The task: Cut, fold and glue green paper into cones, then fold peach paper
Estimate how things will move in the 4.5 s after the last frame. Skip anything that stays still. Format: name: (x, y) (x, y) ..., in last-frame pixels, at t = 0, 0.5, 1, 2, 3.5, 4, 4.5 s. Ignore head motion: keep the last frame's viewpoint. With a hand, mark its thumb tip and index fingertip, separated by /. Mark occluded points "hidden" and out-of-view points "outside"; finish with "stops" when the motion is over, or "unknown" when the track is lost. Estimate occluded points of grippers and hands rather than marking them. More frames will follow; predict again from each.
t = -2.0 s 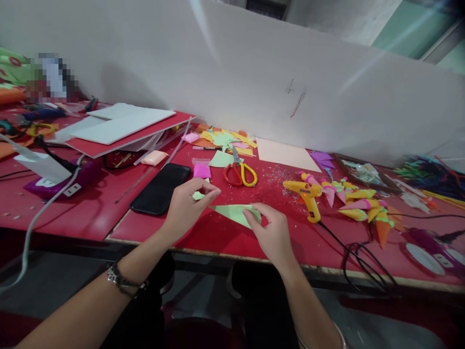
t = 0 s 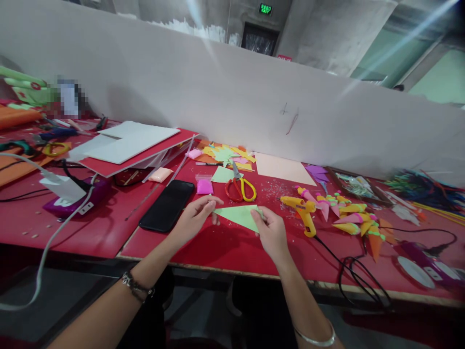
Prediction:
light green paper cone: (240, 215) (215, 194) (207, 189) (217, 152) (228, 168) (232, 173) (230, 177)
red and yellow scissors: (240, 184) (240, 184) (237, 178) (258, 212) (253, 219) (257, 219) (257, 220)
left hand: (218, 203)/(222, 205) (216, 195)/(220, 202) (215, 195)/(213, 200) (223, 156)/(223, 163) (238, 173)/(237, 184) (244, 179)/(243, 185) (246, 183)/(247, 188)
right hand: (253, 212)/(254, 222) (227, 186)/(226, 193) (235, 191)/(239, 186) (245, 230)/(252, 206) (245, 225)/(248, 229) (248, 222)/(246, 219) (251, 221)/(253, 233)

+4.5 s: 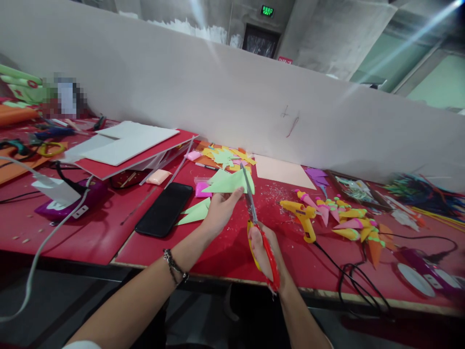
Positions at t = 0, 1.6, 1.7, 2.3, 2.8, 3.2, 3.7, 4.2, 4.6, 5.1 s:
light green paper cone: (230, 182) (202, 205) stops
light green fan-shaped paper: (232, 181) (232, 181) (232, 181) (236, 179) (234, 178) (232, 177) (232, 171) (238, 187) (223, 245) (226, 275)
red and yellow scissors: (256, 227) (257, 221) (259, 222) (264, 227) (264, 226) (263, 224) (261, 222) (256, 213) (243, 191) (248, 192)
left hand: (245, 189)/(246, 193) (197, 187)/(209, 184) (205, 183)/(213, 182) (232, 185)/(225, 177) unknown
right hand: (250, 228)/(252, 240) (254, 230)/(264, 227) (257, 229)/(266, 226) (264, 234)/(272, 229) (263, 234)/(270, 228) (261, 231)/(268, 227) (259, 229)/(266, 225) (254, 220)/(261, 215) (243, 196)/(248, 191) (252, 246)/(237, 231)

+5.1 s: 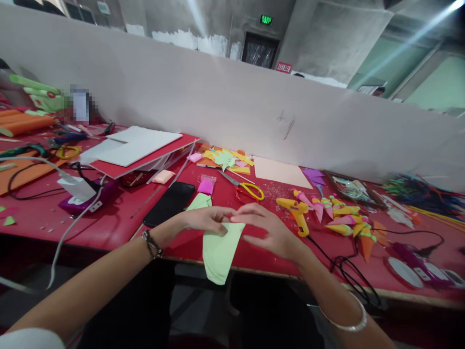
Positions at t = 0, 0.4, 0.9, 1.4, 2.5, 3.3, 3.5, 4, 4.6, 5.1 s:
light green fan-shaped paper: (220, 250) (232, 244) (240, 240) (239, 235) (236, 233) (237, 234) (238, 235) (240, 234) (235, 237) (234, 235)
left hand: (230, 235)/(244, 224) (236, 234)/(246, 218) (234, 260)/(240, 251) (231, 246)/(230, 245) (233, 243)/(222, 248) (225, 246)/(218, 249) (223, 247)/(218, 249) (224, 247)/(248, 243) (204, 261)/(224, 255) (200, 265)/(223, 256)
right hand: (245, 232)/(231, 220) (259, 240)/(248, 235) (259, 248)/(255, 249) (259, 245)/(257, 249) (252, 241)/(252, 245) (254, 241)/(256, 244) (258, 241)/(259, 244) (262, 245)/(257, 242) (257, 250)/(244, 244) (253, 261)/(243, 245)

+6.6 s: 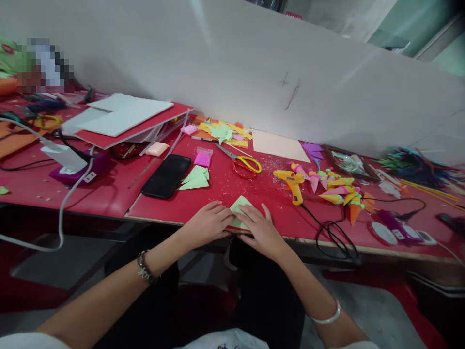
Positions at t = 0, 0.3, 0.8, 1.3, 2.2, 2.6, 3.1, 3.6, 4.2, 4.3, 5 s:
left hand: (230, 233)/(233, 220) (232, 230)/(226, 220) (227, 219)/(219, 219) (229, 216)/(218, 216) (224, 215)/(231, 207) (219, 216)/(232, 213) (220, 216)/(235, 204) (220, 216)/(236, 203) (219, 216)/(234, 205) (218, 217)/(235, 205) (222, 240)/(238, 219)
right hand: (240, 234)/(234, 213) (242, 224)/(239, 222) (239, 215)/(245, 219) (242, 210)/(249, 218) (243, 211)/(248, 216) (242, 214)/(237, 206) (231, 228)/(220, 218) (240, 233)/(236, 215) (257, 235)/(252, 220) (257, 227)/(252, 215) (251, 212)/(243, 214)

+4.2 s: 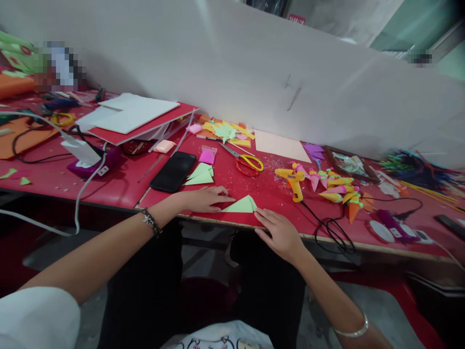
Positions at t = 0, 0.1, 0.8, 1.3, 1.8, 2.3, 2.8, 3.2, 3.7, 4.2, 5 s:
light green fan-shaped paper: (241, 206) (241, 205) (238, 204) (234, 202) (233, 199) (233, 197) (233, 197) (233, 197) (233, 197) hidden hidden
yellow hot glue gun: (292, 178) (292, 178) (292, 178) (292, 178) (298, 177) (267, 197) (264, 200) (265, 199) (265, 194) (265, 188) (267, 181)
left hand: (222, 210)/(237, 200) (222, 210)/(238, 200) (225, 232)/(240, 213) (232, 232)/(240, 206) (228, 227)/(237, 201) stops
right hand: (258, 228)/(253, 214) (258, 221)/(254, 209) (253, 207)/(245, 209) (290, 195)/(304, 186) (290, 187)/(300, 182) (269, 210)/(277, 204) (271, 211)/(274, 204) (272, 210)/(274, 202) (272, 205)/(274, 197) (274, 199)/(276, 193) (274, 191)/(276, 184)

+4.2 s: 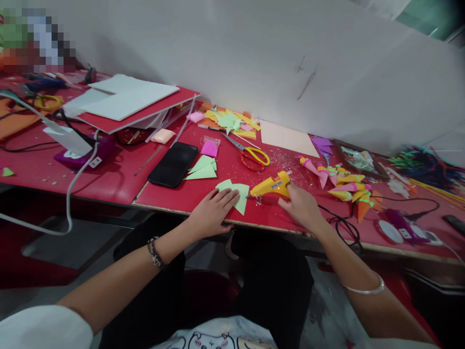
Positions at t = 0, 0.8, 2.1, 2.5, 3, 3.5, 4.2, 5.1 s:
light green fan-shaped paper: hidden hidden (240, 190) (254, 156) (253, 153) (254, 157) (261, 154) (260, 155)
yellow hot glue gun: (273, 185) (275, 177) (309, 177) stops
right hand: (282, 197)/(284, 190) (282, 189)/(285, 181) (320, 196)/(317, 188) (277, 178)/(269, 174) (258, 157)/(252, 155) (253, 157)/(250, 156) (257, 155)/(256, 155) (255, 157)/(255, 157)

